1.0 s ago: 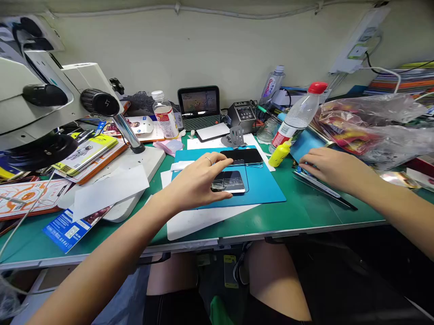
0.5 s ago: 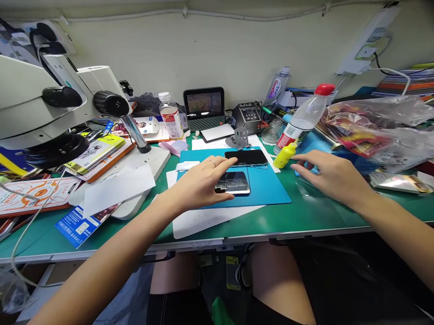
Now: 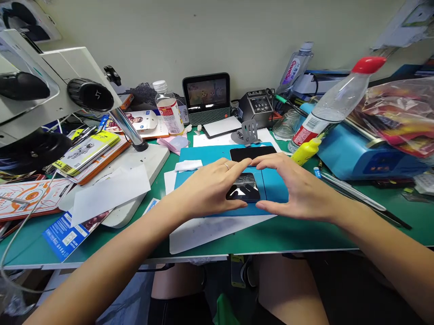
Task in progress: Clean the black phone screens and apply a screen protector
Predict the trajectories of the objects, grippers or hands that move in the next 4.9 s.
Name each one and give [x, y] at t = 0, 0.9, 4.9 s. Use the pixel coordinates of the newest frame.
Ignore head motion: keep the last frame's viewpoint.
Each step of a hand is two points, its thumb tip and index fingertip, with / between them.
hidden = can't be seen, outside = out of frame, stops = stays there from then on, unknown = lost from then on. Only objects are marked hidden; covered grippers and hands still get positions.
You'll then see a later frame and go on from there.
black-edged glass screen protector: [243, 184] [244, 186] [224, 181]
left hand: [243, 203]/[251, 162] [245, 207]/[254, 165] [197, 195]/[200, 169]

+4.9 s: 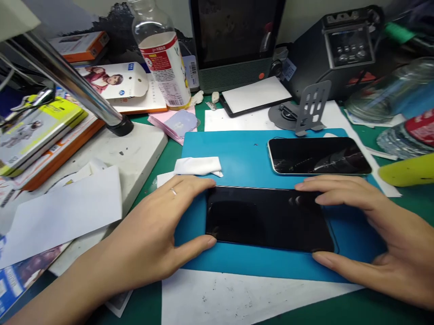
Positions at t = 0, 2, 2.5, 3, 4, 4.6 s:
left hand: [212, 234]/[219, 183] [211, 240]/[212, 174] [208, 234]/[215, 177] [207, 232]/[216, 181] [204, 229]/[212, 186] [212, 232]/[214, 181]

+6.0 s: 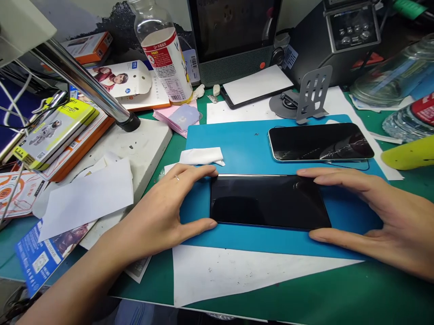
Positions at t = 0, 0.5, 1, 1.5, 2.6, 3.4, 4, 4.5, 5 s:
right hand: [312, 221]/[308, 178] [315, 226]/[310, 183] [316, 226]/[310, 182] [315, 227]/[309, 181] [315, 229]/[312, 171] [321, 227]/[334, 152] unknown

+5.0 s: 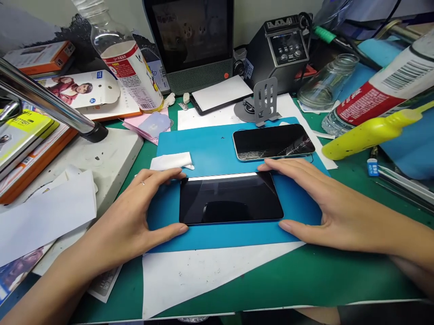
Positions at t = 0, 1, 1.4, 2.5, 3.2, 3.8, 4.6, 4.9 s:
left hand: [183, 218]/[184, 170] [184, 221]/[185, 173] [182, 225]/[183, 171] [179, 231]/[183, 174] [181, 226]/[184, 174] [178, 220]/[179, 168] [147, 177]/[155, 169] [158, 172]/[164, 158]
right hand: [279, 216]/[262, 164] [282, 205]/[270, 151] [274, 211]/[262, 161] [269, 221]/[257, 167] [269, 220]/[258, 168] [305, 237]/[289, 138] [311, 156]/[302, 164] [310, 155]/[301, 166]

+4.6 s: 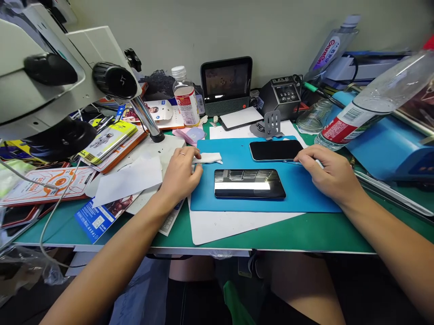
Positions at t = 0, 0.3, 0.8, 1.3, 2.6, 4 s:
white cleaning cloth: [208, 158] [209, 159] [203, 161] [216, 166] [235, 188] [245, 185]
left hand: [197, 164]/[202, 160] [203, 162]/[206, 155] [202, 156]/[203, 158] [217, 154]/[219, 158] [246, 216]/[241, 179] [266, 218]/[248, 178]

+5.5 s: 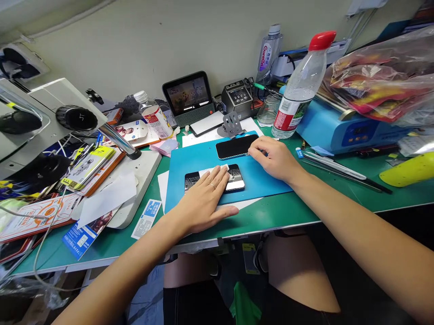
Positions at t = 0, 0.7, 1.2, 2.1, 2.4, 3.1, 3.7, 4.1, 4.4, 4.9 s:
white cleaning cloth: hidden [224, 180] [222, 180] [229, 182] [230, 181] [233, 178] [232, 181] stops

